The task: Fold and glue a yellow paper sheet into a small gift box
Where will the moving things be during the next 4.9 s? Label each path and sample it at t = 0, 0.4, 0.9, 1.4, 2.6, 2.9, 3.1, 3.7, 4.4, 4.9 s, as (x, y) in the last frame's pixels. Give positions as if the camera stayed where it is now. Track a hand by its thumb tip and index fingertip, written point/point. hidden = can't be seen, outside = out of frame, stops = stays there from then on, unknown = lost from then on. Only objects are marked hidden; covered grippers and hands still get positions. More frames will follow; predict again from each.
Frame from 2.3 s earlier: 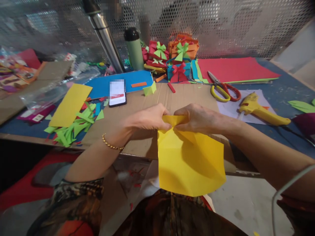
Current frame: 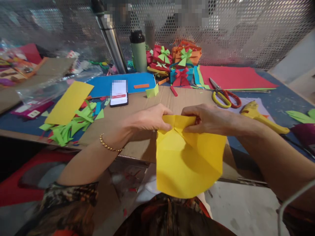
creased yellow paper sheet: (188, 157) (184, 148) (172, 138) (170, 139) (179, 142) (182, 142) (182, 142) (175, 146) (186, 160) (178, 156)
left hand: (169, 130)/(173, 129) (167, 124)/(170, 122) (166, 121)/(168, 118) (172, 125)/(174, 114) (160, 126)/(169, 124) (162, 128)/(165, 127) (161, 127)/(164, 126) (173, 128)/(172, 125) (175, 130)/(172, 129) (172, 128)/(171, 126)
right hand: (189, 128)/(189, 125) (185, 126)/(180, 124) (182, 127)/(182, 125) (181, 128)/(181, 126) (179, 130)/(174, 127) (180, 131)/(178, 129) (180, 131)/(178, 128) (178, 129)/(180, 125) (174, 127)/(182, 126) (173, 126)/(177, 120)

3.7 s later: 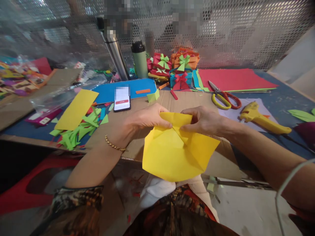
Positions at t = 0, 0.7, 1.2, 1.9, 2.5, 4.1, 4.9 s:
creased yellow paper sheet: (177, 148) (188, 162) (181, 158) (182, 164) (187, 161) (177, 148) (180, 149)
left hand: (174, 130)/(173, 127) (177, 132)/(174, 132) (173, 131)/(173, 129) (173, 131)/(175, 131) (172, 129)/(173, 130) (170, 124)/(172, 120) (175, 124)/(172, 122)
right hand: (179, 131)/(182, 127) (175, 130)/(183, 128) (175, 128)/(178, 123) (180, 131)/(173, 116) (186, 129)/(175, 111) (174, 124)/(176, 123) (174, 123)/(178, 120)

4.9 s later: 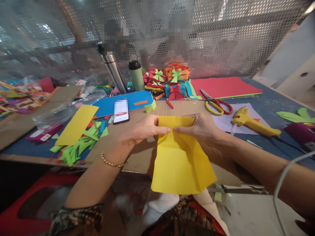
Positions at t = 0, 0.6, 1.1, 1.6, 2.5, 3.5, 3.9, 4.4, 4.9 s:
creased yellow paper sheet: (180, 157) (179, 160) (181, 160) (183, 156) (179, 149) (180, 150) (180, 151) (184, 152) (175, 154)
left hand: (172, 133)/(170, 131) (168, 136)/(171, 134) (166, 135)/(171, 135) (167, 134)/(171, 133) (166, 130)/(168, 126) (164, 128)/(166, 123) (163, 128)/(168, 123) (162, 129)/(170, 126) (155, 130)/(168, 131)
right hand: (171, 132)/(175, 129) (173, 133)/(174, 132) (171, 133)/(173, 130) (175, 132)/(176, 129) (177, 132)/(176, 127) (176, 128)/(173, 125) (179, 129)/(173, 126) (183, 130)/(171, 127) (183, 130)/(170, 127)

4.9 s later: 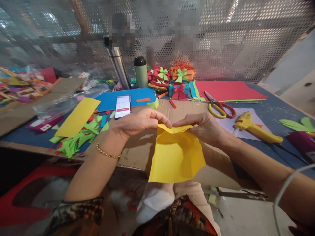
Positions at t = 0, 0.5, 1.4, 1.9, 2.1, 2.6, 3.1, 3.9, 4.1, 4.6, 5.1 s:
creased yellow paper sheet: (176, 153) (179, 156) (181, 162) (179, 162) (179, 162) (179, 162) (180, 164) (176, 165) (177, 167) (180, 170) (181, 162)
left hand: (156, 128)/(169, 130) (176, 128)/(178, 122) (171, 135)/(176, 135) (171, 136)/(175, 137) (176, 135)/(172, 138) (174, 136)/(173, 137) (176, 137)/(171, 136) (173, 137)/(172, 138) (174, 137)/(170, 138) (176, 133)/(175, 135) (164, 144)/(182, 123)
right hand: (185, 130)/(172, 127) (181, 131)/(172, 128) (183, 132)/(184, 137) (187, 134)/(183, 137) (189, 133)/(182, 134) (186, 133)/(184, 136) (189, 141)/(186, 142) (189, 132)/(180, 136) (180, 132)/(181, 138) (185, 136)/(186, 141) (187, 134)/(188, 140)

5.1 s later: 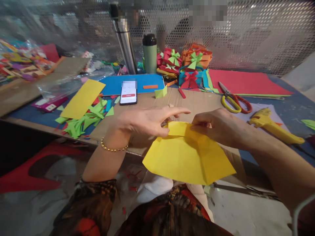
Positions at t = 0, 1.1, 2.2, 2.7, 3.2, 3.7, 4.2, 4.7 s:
creased yellow paper sheet: (186, 153) (191, 150) (186, 151) (189, 156) (195, 161) (191, 168) (193, 171) (194, 169)
left hand: (171, 134)/(191, 114) (170, 125)/(178, 125) (178, 129)/(173, 127) (184, 131)/(180, 132) (178, 132)/(172, 131) (174, 137)/(171, 136) (174, 136)/(171, 138) (176, 133)/(176, 136)
right hand: (195, 126)/(195, 132) (195, 125)/(195, 130) (195, 125)/(197, 131) (196, 126)/(195, 133) (195, 128)/(197, 135) (195, 132)/(197, 141) (196, 134)/(196, 140) (195, 136)/(191, 139)

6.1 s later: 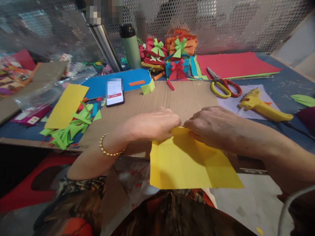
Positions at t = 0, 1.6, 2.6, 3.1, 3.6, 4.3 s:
creased yellow paper sheet: (190, 161) (197, 156) (165, 137) (169, 135) (168, 136) (165, 134)
left hand: (167, 131)/(168, 133) (155, 120)/(149, 125) (152, 114)/(154, 115) (154, 113)/(156, 115) (156, 114)/(156, 116) (156, 115)/(158, 116)
right hand: (195, 131)/(192, 133) (180, 124)/(190, 131) (177, 116)/(176, 120) (178, 116)/(179, 120) (177, 115)/(178, 119) (174, 116)/(176, 117)

